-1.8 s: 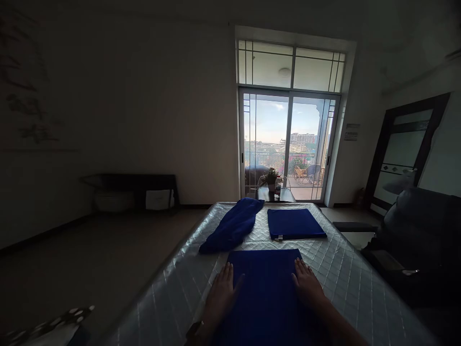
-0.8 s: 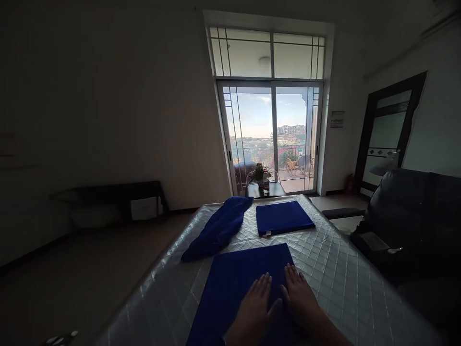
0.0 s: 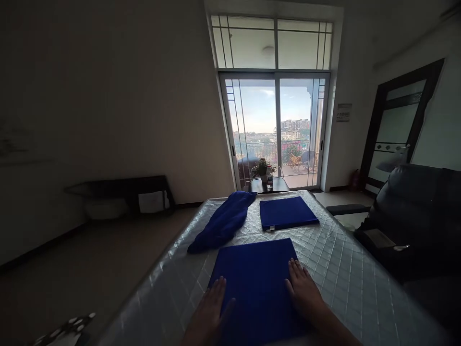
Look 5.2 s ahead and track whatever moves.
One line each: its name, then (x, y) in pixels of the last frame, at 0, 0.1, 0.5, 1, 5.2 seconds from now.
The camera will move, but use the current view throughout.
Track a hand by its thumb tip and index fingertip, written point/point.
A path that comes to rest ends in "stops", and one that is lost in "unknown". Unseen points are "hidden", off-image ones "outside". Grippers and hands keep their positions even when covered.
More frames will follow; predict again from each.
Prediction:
right hand: (286, 280)/(289, 263) (286, 281)/(289, 264) (286, 289)/(288, 270) (287, 307)/(290, 282) (286, 287)/(288, 269)

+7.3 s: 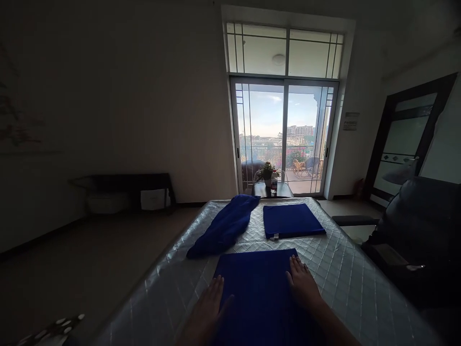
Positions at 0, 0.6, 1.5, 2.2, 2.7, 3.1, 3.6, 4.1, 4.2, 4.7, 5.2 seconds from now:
left hand: (229, 296)/(222, 279) (301, 290)/(300, 270) unknown
right hand: (287, 272)/(290, 259) (289, 276)/(288, 261) (289, 273)/(290, 259) (285, 267)/(288, 254) (284, 263)/(288, 250) (285, 263)/(289, 250) (289, 267)/(288, 252) (286, 263)/(290, 250) stops

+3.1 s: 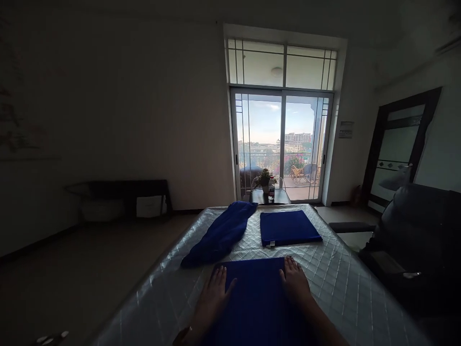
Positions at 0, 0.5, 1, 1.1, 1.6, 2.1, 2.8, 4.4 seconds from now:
left hand: (235, 283)/(230, 269) (292, 273)/(289, 262) unknown

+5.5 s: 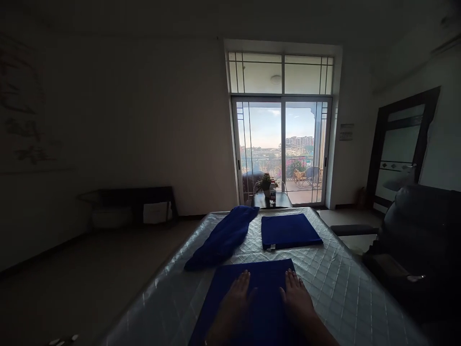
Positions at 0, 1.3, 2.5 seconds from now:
left hand: (256, 291)/(253, 274) (232, 296)/(226, 282) (257, 303)/(254, 284)
right hand: (282, 289)/(286, 274) (282, 288)/(286, 272) (284, 301)/(288, 283)

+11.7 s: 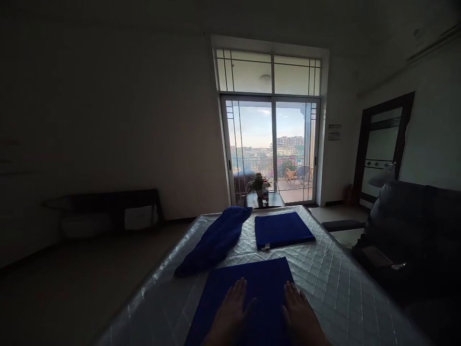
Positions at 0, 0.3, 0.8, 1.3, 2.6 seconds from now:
left hand: (259, 303)/(258, 284) (221, 298)/(215, 285) (222, 299)/(214, 286) (223, 297)/(214, 284) (283, 272)/(278, 262)
right hand: (282, 308)/(281, 288) (282, 308)/(282, 288) (279, 295)/(277, 278) (274, 275)/(278, 262) (279, 274)/(278, 260)

